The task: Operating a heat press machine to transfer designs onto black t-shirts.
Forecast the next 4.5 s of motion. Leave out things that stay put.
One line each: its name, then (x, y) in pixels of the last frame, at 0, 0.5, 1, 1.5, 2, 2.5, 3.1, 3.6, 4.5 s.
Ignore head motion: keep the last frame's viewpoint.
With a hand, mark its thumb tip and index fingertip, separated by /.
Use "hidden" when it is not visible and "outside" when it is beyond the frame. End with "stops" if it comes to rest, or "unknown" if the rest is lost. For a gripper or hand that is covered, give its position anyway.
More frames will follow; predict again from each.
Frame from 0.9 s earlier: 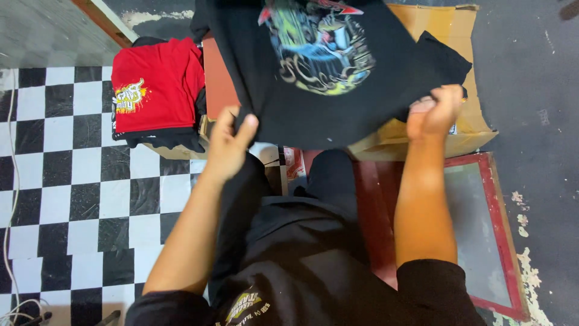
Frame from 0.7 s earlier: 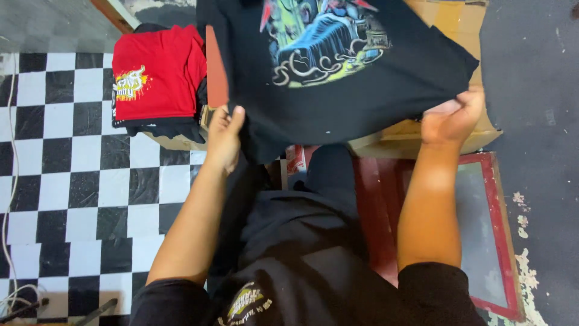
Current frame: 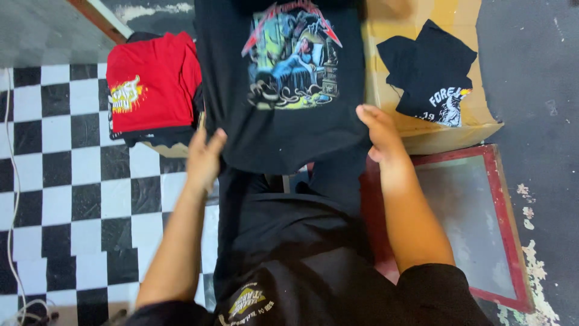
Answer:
black Metallica t-shirt: (288, 68) (322, 73) (290, 56) (322, 62) (297, 89) (294, 117) (314, 59) (296, 98) (295, 124)
left hand: (231, 127)/(219, 121) (237, 141)/(237, 139) (144, 33)/(155, 20) (193, 55)/(205, 44) (180, 113)/(186, 112) (232, 160)/(233, 152) (155, 44)/(144, 23) (178, 110)/(187, 107) (158, 157)/(163, 144)
right hand: (361, 108)/(360, 105) (458, 104)/(453, 98) (417, 74)/(409, 58) (469, 73)/(460, 70) (440, 97)/(437, 93) (365, 134)/(361, 134) (471, 76)/(467, 65) (405, 108)/(389, 108) (435, 130)/(435, 121)

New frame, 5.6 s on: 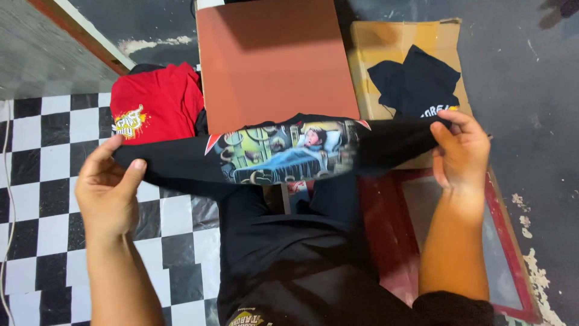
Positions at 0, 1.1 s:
left hand: (141, 165)/(120, 140) (138, 170)/(125, 152)

